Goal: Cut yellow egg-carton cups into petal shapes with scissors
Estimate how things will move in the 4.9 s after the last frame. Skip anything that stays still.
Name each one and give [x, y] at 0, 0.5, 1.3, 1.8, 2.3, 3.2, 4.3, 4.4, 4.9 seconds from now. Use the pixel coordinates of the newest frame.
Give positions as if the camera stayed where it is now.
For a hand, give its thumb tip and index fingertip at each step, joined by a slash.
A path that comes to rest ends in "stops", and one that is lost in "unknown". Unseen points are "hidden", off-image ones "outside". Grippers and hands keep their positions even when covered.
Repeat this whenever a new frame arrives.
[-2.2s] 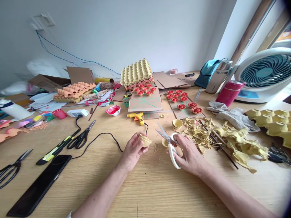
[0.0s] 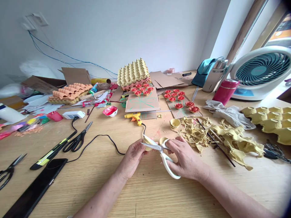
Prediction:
white-handled scissors: [163, 151] [163, 152] [164, 153] [164, 154] [165, 154] [163, 153] [166, 148] [167, 147] [169, 148]
left hand: [145, 144]/[153, 142] [147, 145]/[150, 138] [146, 147]/[146, 136] [148, 148]/[147, 136] [148, 149]/[146, 136] [149, 149]/[146, 136] [147, 147]/[142, 135] [147, 147]/[142, 135] [142, 145]/[142, 131]
right hand: [164, 158]/[168, 156] [166, 159]/[170, 157] [165, 159]/[172, 160] [165, 161]/[174, 161] [166, 160]/[174, 162] [167, 158]/[172, 158] stops

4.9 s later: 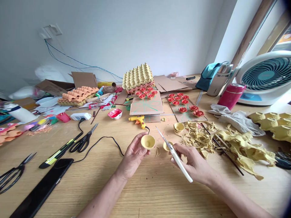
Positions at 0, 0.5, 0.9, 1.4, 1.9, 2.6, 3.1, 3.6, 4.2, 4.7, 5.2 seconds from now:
white-handled scissors: [173, 152] [174, 151] [176, 150] [170, 155] [173, 152] [167, 159] [166, 160] [167, 163] [169, 160] [171, 156] [169, 155]
yellow egg-carton cup: [148, 142] [149, 142] [148, 141] [148, 145] [145, 147] [149, 148] [150, 148] [149, 150] [148, 148] [148, 144] [150, 143]
left hand: [147, 148]/[147, 135] [148, 147]/[149, 135] [147, 146]/[147, 135] [153, 152]/[148, 141] [148, 149]/[145, 140] [155, 153]/[147, 146] [158, 156]/[147, 147] [157, 159]/[148, 146] [155, 154]/[146, 143] [151, 150]/[147, 137] [149, 147]/[148, 137]
right hand: [170, 158]/[176, 162] [170, 157]/[175, 162] [170, 154]/[176, 160] [168, 159]/[175, 163] [170, 154]/[177, 160] [165, 165]/[172, 166] [165, 167]/[173, 167] [167, 170]/[176, 171] [167, 166]/[176, 169] [169, 158]/[177, 163] [169, 160]/[175, 163]

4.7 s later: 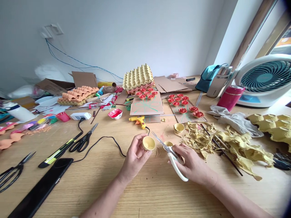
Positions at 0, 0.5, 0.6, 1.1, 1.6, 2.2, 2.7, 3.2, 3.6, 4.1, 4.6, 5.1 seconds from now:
white-handled scissors: [171, 156] [169, 155] [167, 156] [166, 159] [167, 159] [168, 157] [178, 144] [188, 135] [195, 132] [182, 136] [183, 137] [178, 149]
yellow egg-carton cup: [149, 144] [150, 143] [151, 144] [150, 147] [150, 147] [148, 146] [136, 137] stops
yellow egg-carton cup: [168, 145] [168, 145] [168, 145] [168, 145] [168, 145] [168, 145] [168, 145] [168, 145] [171, 144] [167, 148] [161, 144] [156, 143]
left hand: [151, 150]/[147, 137] [150, 147]/[149, 137] [153, 150]/[149, 139] [157, 153]/[148, 143] [156, 154]/[147, 144] [154, 152]/[146, 142] [139, 140]/[137, 133] [147, 146]/[150, 134] [166, 149]/[170, 151] [163, 153]/[166, 144] [164, 151]/[162, 138] [155, 143]/[161, 144]
right hand: [169, 158]/[177, 163] [169, 160]/[175, 163] [168, 162]/[173, 163] [168, 165]/[173, 165] [168, 166]/[176, 167] [169, 161]/[176, 165] [175, 146]/[177, 155] [188, 135]/[182, 145] [190, 136]/[185, 138] [172, 149]/[174, 141] [173, 147]/[175, 141] [172, 156]/[175, 156]

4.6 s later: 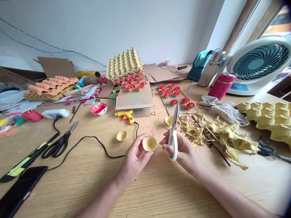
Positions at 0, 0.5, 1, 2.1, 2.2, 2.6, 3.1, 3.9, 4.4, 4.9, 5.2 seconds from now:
white-handled scissors: [173, 134] [168, 146] [160, 156] [160, 156] [160, 156] [161, 157] [161, 158] [169, 150] [171, 148] [170, 149] [163, 169]
yellow egg-carton cup: [150, 144] [143, 143] [141, 143] [143, 144] [143, 144] [142, 144] [141, 144] [137, 140] [137, 142] [129, 135] [128, 133]
left hand: [153, 151]/[151, 135] [141, 144]/[149, 142] [142, 145]/[145, 146] [148, 149]/[145, 139] [149, 149]/[145, 139] [148, 150]/[144, 138] [146, 150]/[142, 136] [132, 141]/[141, 131] [131, 138]/[143, 134] [124, 132]/[133, 128] [122, 130]/[130, 127]
right hand: [163, 146]/[165, 138] [162, 155]/[165, 155] [159, 166]/[164, 162] [158, 162]/[163, 161] [158, 163]/[164, 161] [158, 165]/[168, 166] [159, 165]/[171, 167] [167, 149]/[163, 160] [173, 144]/[165, 161] [164, 147]/[166, 162] [164, 170]/[175, 177]

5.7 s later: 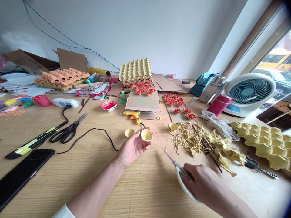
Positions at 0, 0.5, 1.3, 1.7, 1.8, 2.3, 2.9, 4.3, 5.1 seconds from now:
white-handled scissors: [180, 171] [175, 147] [168, 160] [166, 156] [166, 157] [167, 155] [168, 154] [165, 158] [164, 156]
yellow egg-carton cup: [146, 135] [148, 139] [145, 134] [147, 135] [148, 135] [142, 134] [146, 135] [150, 139] [150, 140]
left hand: [142, 131]/[149, 129] [143, 134]/[152, 132] [146, 137]/[146, 130] [149, 139]/[148, 132] [149, 139]/[148, 131] [138, 128]/[143, 133] [149, 138]/[149, 130] [153, 145]/[149, 137] [155, 146]/[149, 139]
right hand: [181, 173]/[191, 183] [172, 152]/[180, 159] [171, 164]/[167, 175] [167, 159]/[166, 171] [167, 160]/[165, 170] [168, 157]/[164, 167] [164, 159]/[168, 165] [164, 164]/[173, 167] [162, 162]/[170, 163]

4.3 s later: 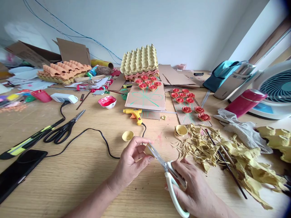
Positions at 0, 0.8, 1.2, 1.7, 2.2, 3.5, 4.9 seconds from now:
white-handled scissors: [169, 173] [168, 170] [169, 172] [170, 174] [167, 170] [170, 176] [178, 161]
left hand: [153, 158]/[149, 146] [156, 160]/[149, 148] [155, 160]/[149, 148] [153, 158]/[150, 144] [156, 159]/[150, 146] [154, 157]/[146, 144] [146, 148]/[147, 138]
right hand: [166, 181]/[179, 187] [165, 179]/[175, 182] [166, 182]/[179, 188] [167, 182]/[179, 189] [165, 180]/[174, 182] [166, 183]/[179, 191] [173, 168]/[175, 177]

